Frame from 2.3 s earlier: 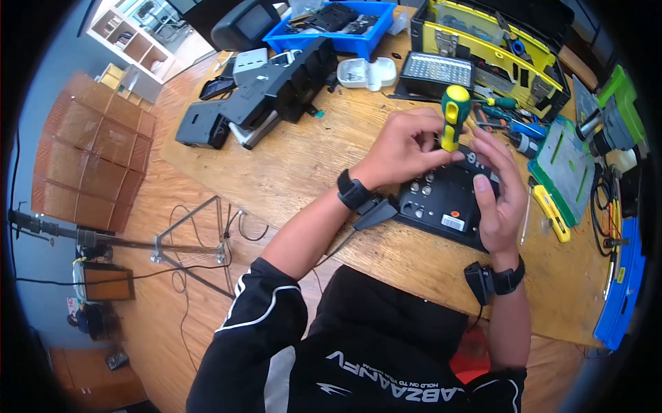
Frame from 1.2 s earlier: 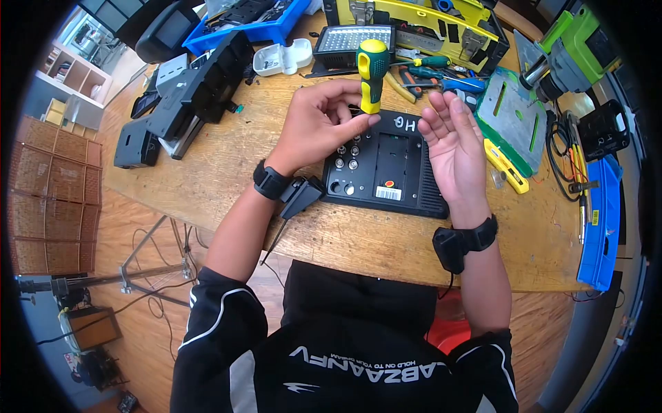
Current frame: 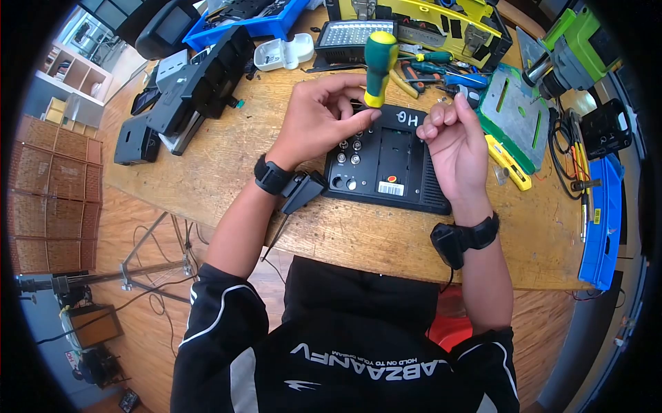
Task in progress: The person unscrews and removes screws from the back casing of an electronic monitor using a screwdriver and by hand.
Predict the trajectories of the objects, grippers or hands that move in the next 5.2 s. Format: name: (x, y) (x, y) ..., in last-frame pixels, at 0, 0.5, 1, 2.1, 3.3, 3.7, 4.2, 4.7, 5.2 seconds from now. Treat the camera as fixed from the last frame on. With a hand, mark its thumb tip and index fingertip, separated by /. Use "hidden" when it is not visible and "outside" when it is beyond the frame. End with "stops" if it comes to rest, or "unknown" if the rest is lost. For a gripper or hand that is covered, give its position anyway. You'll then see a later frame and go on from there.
right hand: (466, 96)/(451, 121) (466, 97)/(451, 122) (467, 97)/(451, 121) (466, 97)/(449, 121) (461, 99)/(446, 122) (441, 111)/(417, 110) (416, 126)/(397, 109) (411, 128)/(392, 107) (407, 131)/(389, 108)

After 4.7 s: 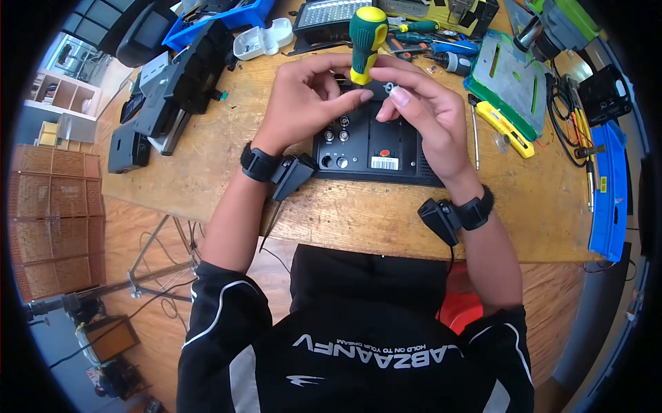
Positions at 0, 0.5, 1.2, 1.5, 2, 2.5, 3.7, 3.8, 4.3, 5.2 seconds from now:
green and yellow screwdriver: (364, 47) (348, 48) (350, 43) (359, 42) (356, 49) (368, 37) (327, 56) (343, 50) (375, 45) (344, 44)
left hand: (362, 95)/(359, 64) (361, 93)/(355, 58) (356, 89)/(354, 60) (359, 94)/(359, 65) (361, 96)/(358, 68) (359, 93)/(359, 64) (362, 98)/(361, 74) (363, 95)/(361, 75) (361, 96)/(363, 72) (363, 98)/(347, 92)
right hand: (395, 94)/(373, 74) (391, 97)/(370, 76) (388, 99)/(370, 74) (390, 99)/(372, 73) (390, 97)/(375, 67) (389, 97)/(375, 68) (385, 103)/(367, 77) stops

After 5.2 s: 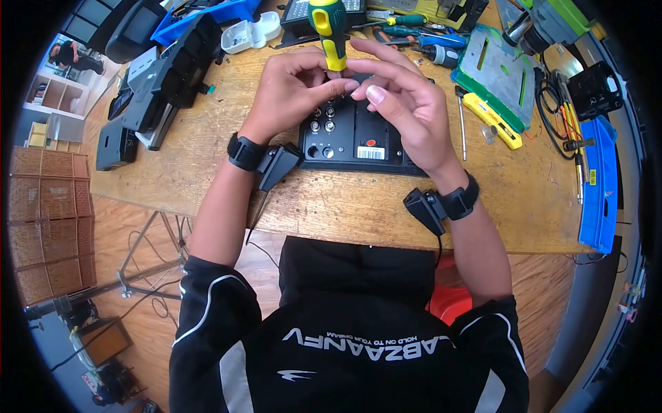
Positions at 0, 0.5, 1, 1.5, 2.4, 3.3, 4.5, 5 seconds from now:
green and yellow screwdriver: (331, 35) (308, 51) (295, 77) (346, 93) (448, 44) (446, 45) (440, 45) (381, 79)
small screw: hidden hidden hidden hidden (358, 97) (350, 95) (278, 50) hidden
left hand: (349, 88)/(334, 83) (349, 90)/(324, 82) (343, 88)/(346, 73) (342, 85)/(347, 71) (346, 98)/(337, 87) (345, 99)/(338, 90) (279, 54)/(270, 55) (268, 59)/(258, 58)
right hand: (373, 92)/(354, 66) (363, 99)/(344, 75) (356, 108)/(338, 81) (346, 112)/(344, 68) (430, 52)/(427, 50) (433, 47)/(421, 49) (427, 48)/(418, 52) (356, 109)/(371, 96)

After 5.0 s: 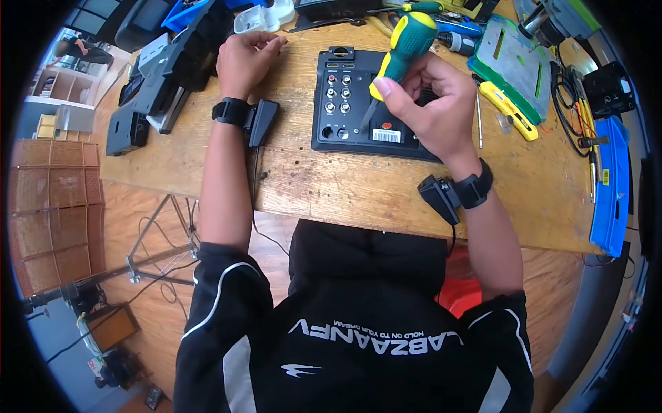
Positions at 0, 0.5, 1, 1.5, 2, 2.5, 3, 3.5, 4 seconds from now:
green and yellow screwdriver: (398, 60) (386, 68) (360, 77) (362, 77) (366, 75) (373, 72) (361, 75) (357, 70) (358, 70)
left hand: (282, 42)/(271, 42) (340, 53)/(339, 46) (344, 118)/(350, 104) (357, 129)/(338, 115) (357, 129)/(335, 120) (358, 128)/(342, 115) (359, 127)/(338, 112) stops
right hand: (373, 88)/(388, 76) (364, 101)/(382, 85) (363, 113)/(359, 81) (350, 125)/(357, 73) (354, 114)/(353, 70) (355, 116)/(354, 73) (354, 116)/(355, 79) (354, 112)/(357, 71) (354, 117)/(358, 70)

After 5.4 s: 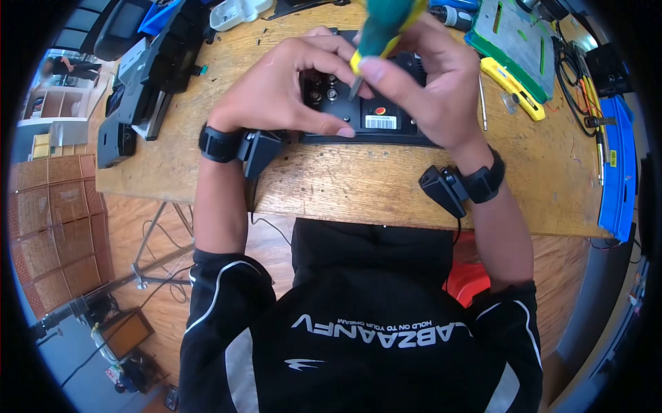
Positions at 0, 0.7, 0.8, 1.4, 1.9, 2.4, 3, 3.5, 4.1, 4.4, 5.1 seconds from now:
green and yellow screwdriver: (381, 33) (451, 4) (453, 2) (444, 4) (442, 5) (440, 6) (428, 16) (435, 7) (427, 3) (422, 14) (408, 38)
small screw: (346, 119) (351, 121) (351, 121) (352, 121) (352, 121) (351, 121) (353, 119) (284, 36) (262, 31) (263, 32) hidden
left hand: (345, 125)/(353, 96) (337, 127)/(345, 113) (337, 127)/(343, 112) (339, 126)/(351, 114) (341, 129)/(344, 113) (336, 130)/(343, 115) (339, 126)/(341, 108) (280, 39)/(274, 35) (256, 34)/(254, 32) (253, 34)/(253, 31) (256, 17)/(254, 10)
right hand: (365, 66)/(367, 39) (450, 1)/outside (449, 2)/outside (441, 3)/outside (439, 5)/(432, 7) (434, 5)/(428, 5) (432, 5)/(426, 8) (432, 4)/(426, 5) (424, 5)/(418, 5) (422, 28)/(411, 15) (404, 69)/(390, 48)

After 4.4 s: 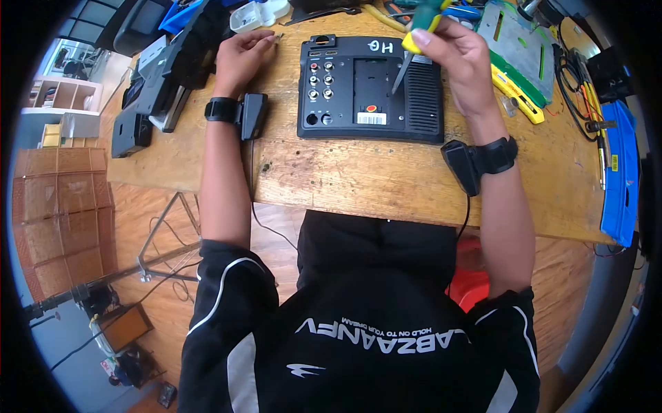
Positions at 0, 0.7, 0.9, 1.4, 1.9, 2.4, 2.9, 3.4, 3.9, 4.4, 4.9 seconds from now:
green and yellow screwdriver: (424, 23) (411, 44) (413, 46) (419, 61) (405, 65) (400, 66) (390, 53) (364, 48) (385, 52) (402, 59) (403, 53)
left hand: (271, 38)/(271, 35) (275, 22)/(273, 15) (283, 23)/(283, 14) (356, 79)/(363, 67) (405, 115)/(389, 99) (406, 119)/(393, 104) (406, 114)/(406, 101) (409, 112)/(388, 93) (409, 121)/(389, 102) (408, 116)/(395, 102) (407, 114)/(391, 103)
right hand: (424, 35)/(415, 23) (407, 72)/(395, 53) (406, 74)/(394, 55) (415, 98)/(392, 72) (408, 99)/(384, 60) (419, 86)/(384, 53) (416, 73)/(383, 45) (402, 92)/(379, 47) (408, 89)/(383, 51) (412, 93)/(384, 46) (420, 90)/(379, 38)

